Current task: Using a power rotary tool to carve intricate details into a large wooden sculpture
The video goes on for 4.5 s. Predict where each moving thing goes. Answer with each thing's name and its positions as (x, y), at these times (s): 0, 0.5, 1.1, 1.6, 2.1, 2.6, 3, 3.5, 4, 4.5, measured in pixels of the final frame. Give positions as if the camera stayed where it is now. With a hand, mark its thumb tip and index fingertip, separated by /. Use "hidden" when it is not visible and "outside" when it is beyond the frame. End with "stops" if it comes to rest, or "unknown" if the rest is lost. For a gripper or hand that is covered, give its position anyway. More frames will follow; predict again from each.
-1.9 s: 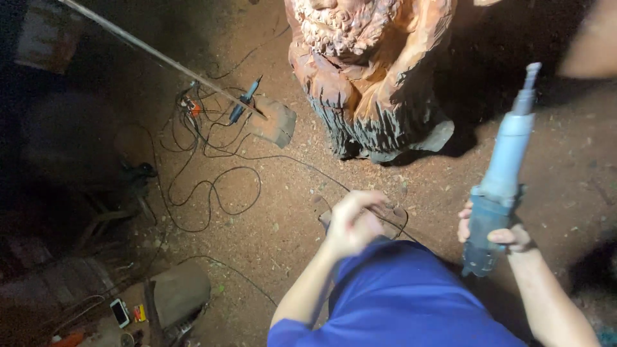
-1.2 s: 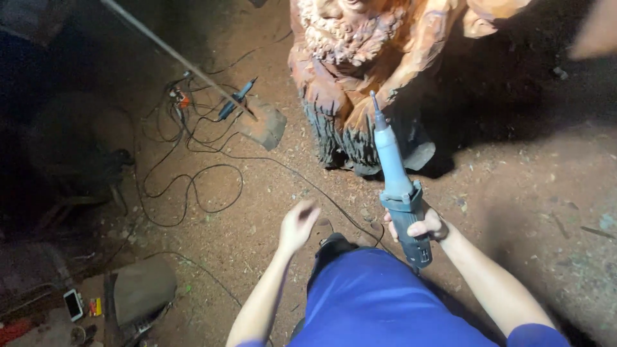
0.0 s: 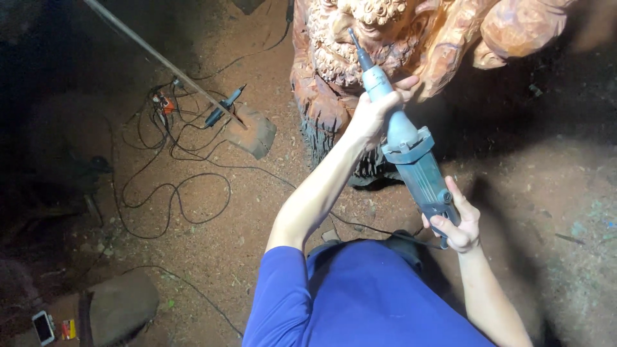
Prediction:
large teal and grey rotary grinder: (407, 145) (411, 134) (406, 133) stops
left hand: (415, 96)/(416, 92) (408, 87)/(409, 85) (401, 83)/(402, 80) (411, 85)/(410, 82) (410, 86)/(408, 84) (401, 85)/(398, 80) (413, 84)/(408, 82) (409, 88)/(405, 87) (401, 88)/(396, 81) (408, 87)/(405, 85)
right hand: (433, 217)/(448, 178) (443, 203)/(452, 164) (439, 205)/(449, 164) (436, 203)/(446, 163) stops

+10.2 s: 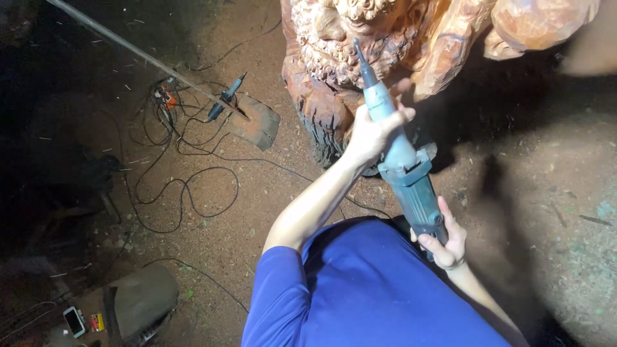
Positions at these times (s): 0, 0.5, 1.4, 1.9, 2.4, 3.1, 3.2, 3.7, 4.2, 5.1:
large teal and grey rotary grinder: (405, 164) (400, 151) (418, 179) (463, 157) stops
left hand: (416, 112)/(408, 112) (400, 96)/(393, 94) (423, 117)/(420, 117) (437, 103)/(425, 110) (429, 101)/(435, 98) (432, 104)/(456, 79) (432, 102)/(448, 88) (436, 103)/(437, 99) (435, 103)/(429, 106) (436, 103)/(462, 71)
right hand: (418, 235)/(436, 197) (426, 223)/(441, 182) (433, 245)/(453, 210) (519, 251)/(545, 204) (514, 253)/(539, 205) (514, 255)/(538, 206) (512, 254)/(538, 206) stops

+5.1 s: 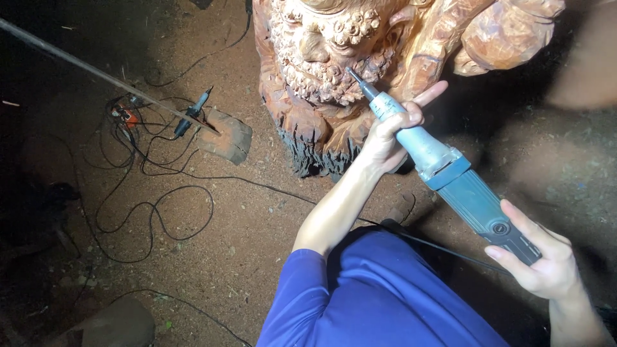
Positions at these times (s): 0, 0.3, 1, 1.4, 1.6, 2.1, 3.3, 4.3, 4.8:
large teal and grey rotary grinder: (443, 168) (442, 167) (444, 165) (444, 166) (446, 167) (448, 167) (443, 166) (460, 163) (453, 161)
left hand: (420, 117)/(439, 86) (422, 116)/(439, 89) (419, 117)/(414, 121) (421, 116)/(411, 120) (422, 116)/(422, 109) (426, 115)/(419, 118) (423, 117)/(415, 122) (443, 111)/(432, 114) (439, 108)/(428, 110)
right hand: (492, 251)/(510, 206) (491, 250)/(510, 205) (492, 249)/(511, 204) (493, 249)/(512, 205) (493, 250)/(513, 206) (492, 251)/(512, 207) (490, 248)/(508, 205) (501, 246)/(520, 204) (490, 238)/(511, 198)

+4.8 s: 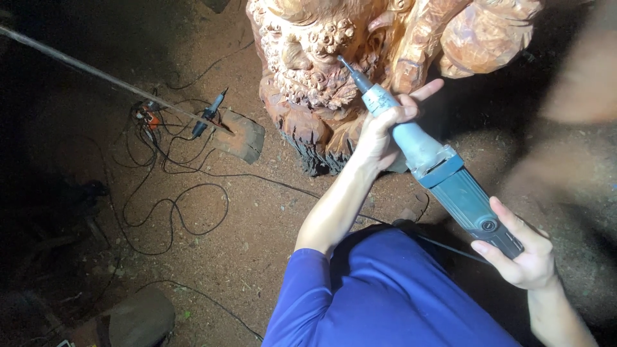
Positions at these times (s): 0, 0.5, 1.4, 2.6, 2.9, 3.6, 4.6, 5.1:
large teal and grey rotary grinder: (436, 165) (440, 165) (440, 162) (434, 156) (433, 156) (433, 158) (419, 189) (413, 192)
left hand: (415, 113)/(404, 114) (417, 113)/(410, 116) (423, 111)/(416, 111) (415, 111)/(405, 112) (416, 110)/(413, 105) (415, 115)/(412, 116) (380, 160)/(388, 144) (373, 169)/(377, 155)
right hand: (479, 243)/(499, 203) (487, 245)/(506, 204) (483, 238)/(493, 186) (480, 239)/(493, 185) (477, 239)/(492, 186) (479, 243)/(492, 189) (529, 252)/(527, 199) unknown

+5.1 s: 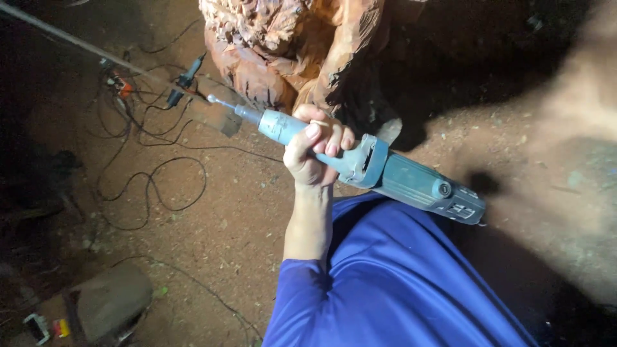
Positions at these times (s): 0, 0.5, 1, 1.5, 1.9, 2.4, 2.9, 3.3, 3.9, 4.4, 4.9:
large teal and grey rotary grinder: (364, 161) (387, 153) (418, 124) (401, 106) (399, 107) (402, 109) (401, 110) (396, 108) (399, 110) stops
left hand: (318, 131)/(320, 113) (340, 120)/(343, 102) (387, 55)/(401, 46) (362, 38)/(361, 46) (362, 38)/(359, 45) (363, 43)/(364, 51) (363, 43)/(361, 52) (360, 37)/(356, 49) (359, 45)/(357, 51) stops

